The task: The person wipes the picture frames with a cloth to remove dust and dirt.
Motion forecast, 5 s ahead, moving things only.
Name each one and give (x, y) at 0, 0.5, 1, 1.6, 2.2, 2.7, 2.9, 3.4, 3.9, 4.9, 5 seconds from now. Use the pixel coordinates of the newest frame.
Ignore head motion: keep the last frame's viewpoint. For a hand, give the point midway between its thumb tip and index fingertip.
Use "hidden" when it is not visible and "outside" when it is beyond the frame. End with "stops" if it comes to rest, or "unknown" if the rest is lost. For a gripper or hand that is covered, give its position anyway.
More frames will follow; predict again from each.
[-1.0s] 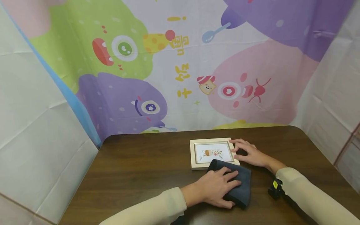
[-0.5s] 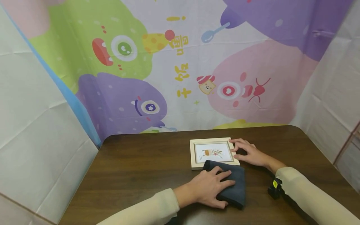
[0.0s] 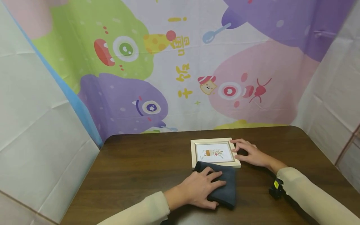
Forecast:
dark blue-gray folded cloth: (218, 182) (208, 183) (208, 183) (215, 183) (226, 182) (230, 181) (230, 181) (226, 181) (215, 181) (206, 175) (203, 171)
left hand: (219, 189) (210, 189) (211, 189) (218, 189) (227, 188) (231, 187) (231, 187) (225, 187) (214, 187) (200, 169) (197, 166)

